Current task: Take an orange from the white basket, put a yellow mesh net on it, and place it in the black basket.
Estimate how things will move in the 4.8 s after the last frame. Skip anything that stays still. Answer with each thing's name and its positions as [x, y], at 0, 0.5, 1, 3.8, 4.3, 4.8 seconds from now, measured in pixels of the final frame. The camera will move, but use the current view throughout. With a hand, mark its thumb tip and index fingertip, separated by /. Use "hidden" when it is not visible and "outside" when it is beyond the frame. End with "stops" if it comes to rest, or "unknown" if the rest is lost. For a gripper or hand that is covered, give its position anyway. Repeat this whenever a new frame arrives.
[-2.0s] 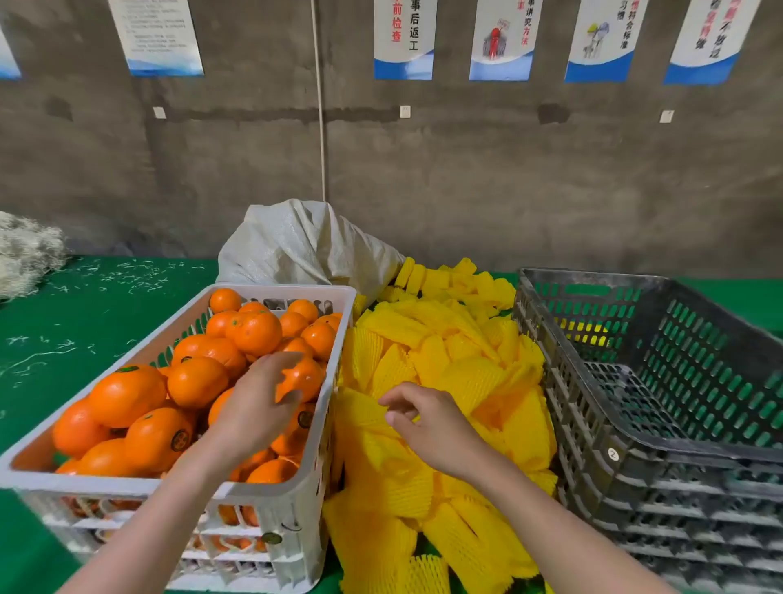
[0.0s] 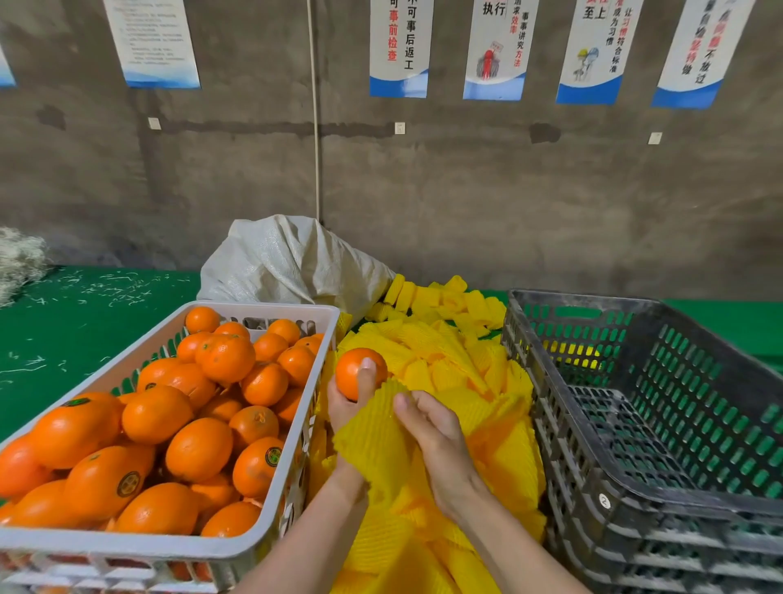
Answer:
orange: hidden [402, 385] [410, 391] [437, 419] [424, 424] [415, 426]
yellow mesh net: [377, 441] [398, 455] [459, 407] [431, 423] [423, 425] [413, 430]
right hand: [383, 401]/[380, 417] [400, 417]/[384, 409] [438, 368]/[435, 371] unknown

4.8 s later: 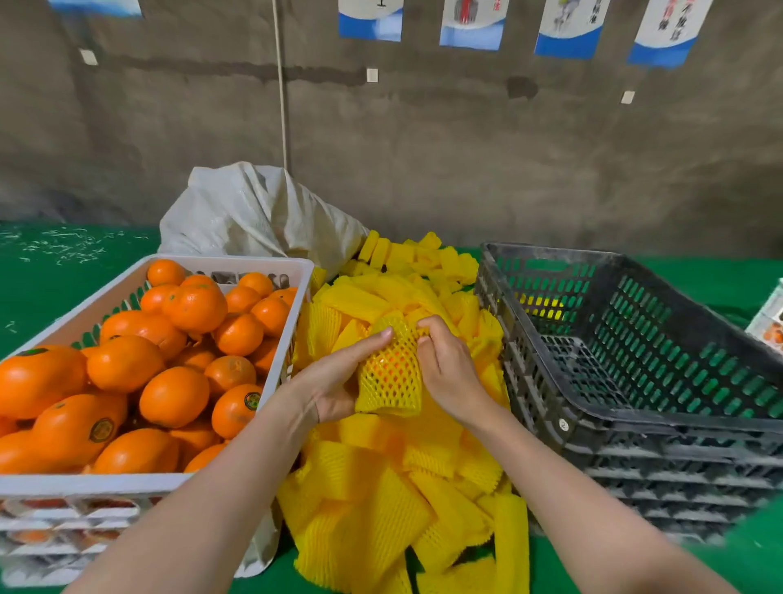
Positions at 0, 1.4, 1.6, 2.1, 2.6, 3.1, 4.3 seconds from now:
orange: [393, 367] [601, 339] [596, 397] hidden hidden hidden hidden
yellow mesh net: [391, 370] [622, 346] [626, 400] [538, 382] stops
orange: [198, 306] [198, 306] [198, 306] [198, 306] [198, 306] [198, 306] [329, 302]
yellow mesh net: hidden hidden hidden hidden [424, 369] [400, 357] [349, 369]
left hand: [396, 337]/[412, 346] [537, 345]/[558, 339] [560, 363]/[564, 359] [540, 363]/[556, 356] [344, 309]/[360, 304] [245, 323]/[252, 299] [331, 297]/[329, 276]
right hand: [425, 329]/[415, 325] [571, 356]/[572, 313] [569, 418]/[570, 404] [560, 420]/[563, 424] [424, 331]/[455, 338] [407, 321]/[409, 300] [348, 317]/[332, 314]

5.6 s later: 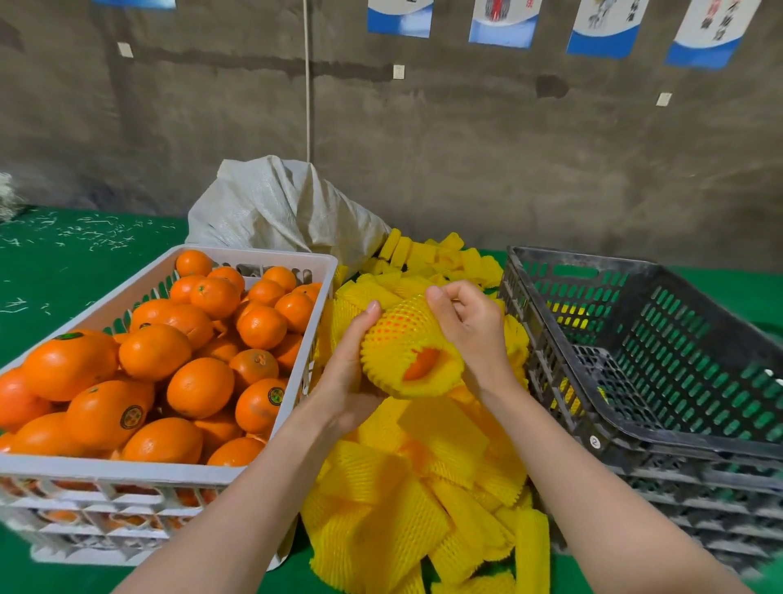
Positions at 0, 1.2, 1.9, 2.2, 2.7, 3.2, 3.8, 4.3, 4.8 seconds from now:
orange: [407, 349] [423, 361] [418, 386] [419, 375] [432, 362] [634, 306] [604, 456] hidden hidden
yellow mesh net: [410, 349] [426, 362] [417, 380] [420, 376] [434, 363] [636, 310] [606, 459] hidden hidden
yellow mesh net: hidden hidden hidden hidden hidden hidden hidden [491, 351] [426, 369]
left hand: [381, 301]/[419, 312] [376, 326]/[391, 345] [394, 320]/[397, 352] [411, 330]/[432, 354] [422, 311]/[426, 328] [564, 332]/[583, 331] [531, 332]/[551, 329] [479, 365]/[471, 370] [442, 339]/[430, 351]
right hand: [428, 287]/[433, 308] [440, 335]/[413, 332] [433, 345]/[406, 352] [443, 353]/[426, 342] [400, 392]/[419, 313] [596, 303]/[621, 269] [592, 447]/[581, 447] [574, 338]/[567, 333] [455, 353]/[448, 330]

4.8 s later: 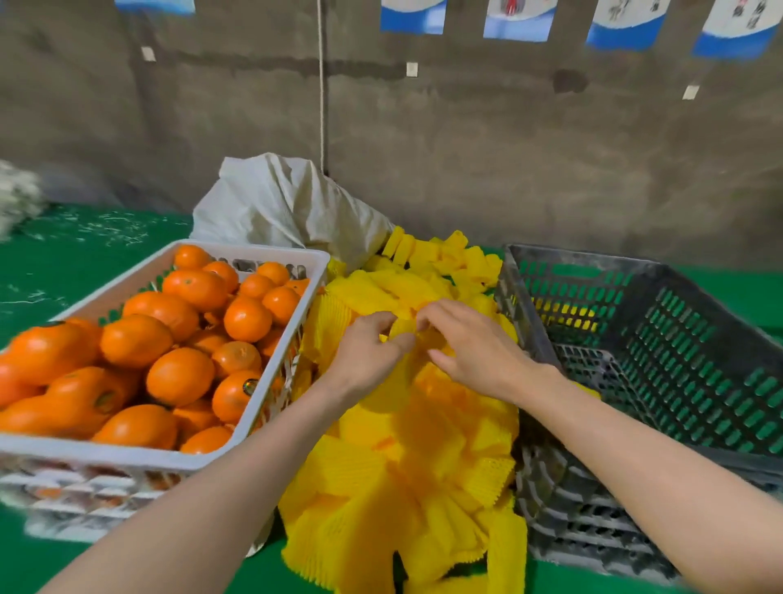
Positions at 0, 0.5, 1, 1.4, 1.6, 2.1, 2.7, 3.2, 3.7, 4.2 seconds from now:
orange with sticker: [237, 397] [237, 397] [240, 370] [251, 290] [299, 304] [336, 305] [335, 317] [332, 318] [357, 348] [366, 365]
yellow mesh net: [395, 365] [319, 339] [328, 347] [324, 344] [338, 355] [368, 399] [378, 347] [317, 362] [371, 350] [370, 367]
left hand: [414, 335]/[398, 346] [259, 341]/[268, 346] [246, 393]/[264, 342] [246, 272]/[272, 245] [280, 270]/[305, 256] [325, 294]/[334, 273] [356, 319]/[347, 278] [325, 299]/[336, 285] [336, 304]/[360, 316] [335, 304]/[323, 351]
right hand: [426, 349]/[419, 325] [334, 320]/[336, 305] [352, 329]/[348, 322] [334, 322]/[307, 318] [340, 328]/[321, 327] [314, 326]/[312, 345] [386, 270]/[381, 297] [324, 318]/[352, 342] [384, 299]/[378, 332] [380, 322]/[364, 335]

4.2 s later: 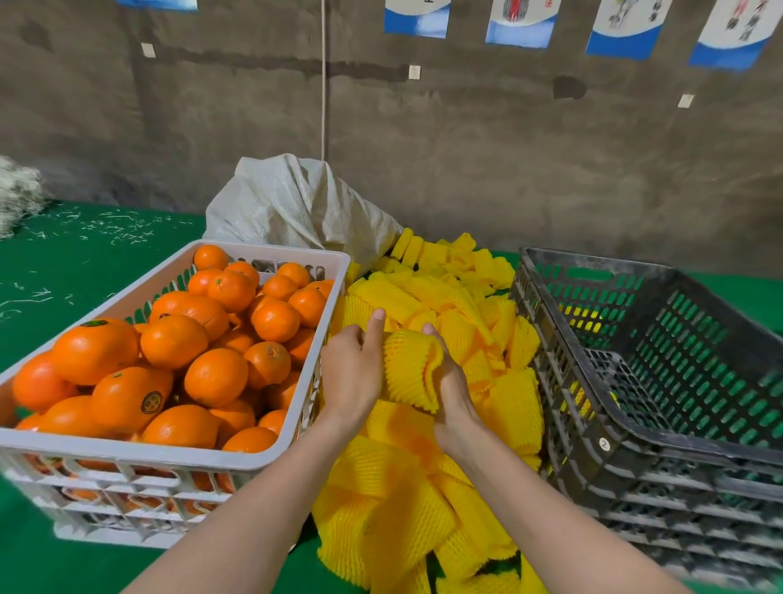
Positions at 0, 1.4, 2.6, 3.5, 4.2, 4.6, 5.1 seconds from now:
orange with sticker: [410, 366] [422, 368] [645, 408] [651, 465] hidden hidden hidden
yellow mesh net: [412, 369] [421, 370] [640, 405] [649, 468] hidden hidden hidden
yellow mesh net: hidden hidden hidden [446, 429] [478, 406] [337, 354] [347, 370]
left hand: [379, 306]/[369, 353] [413, 322]/[439, 351] [610, 371]/[611, 369] [437, 420]/[411, 394] [443, 378]/[438, 371] [325, 336]/[326, 331] [240, 384]/[241, 348]
right hand: [421, 324]/[401, 337] [445, 339]/[433, 337] [611, 417]/[597, 389] [619, 435]/[627, 433] [459, 363]/[442, 331] [360, 315]/[351, 319] [337, 328]/[314, 334]

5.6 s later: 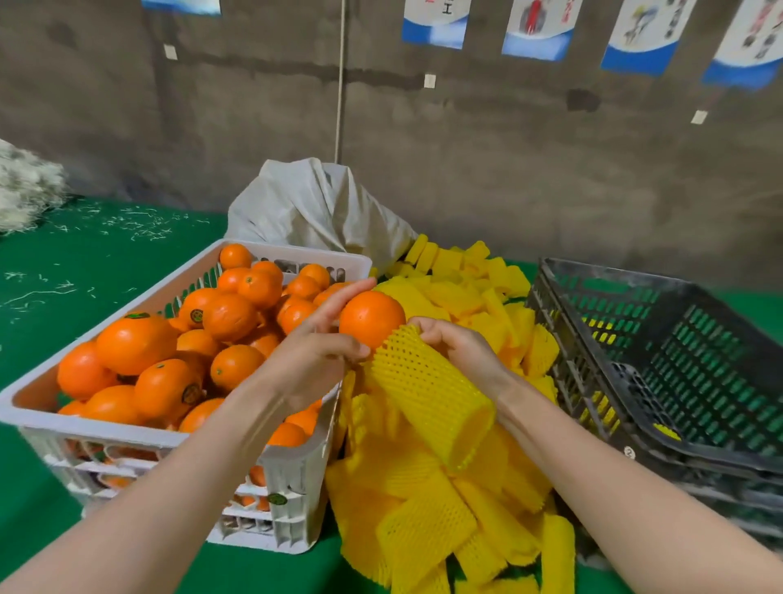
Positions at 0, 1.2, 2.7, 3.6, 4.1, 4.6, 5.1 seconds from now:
orange: [372, 320] [416, 328] hidden [453, 378] [468, 411] [495, 385] [681, 356]
yellow mesh net: [431, 392] [430, 374] hidden [451, 379] [466, 414] [493, 385] [673, 357]
left hand: [378, 357]/[383, 282] [421, 302]/[412, 292] unknown
right hand: [413, 339]/[409, 340] [445, 317]/[442, 315] unknown

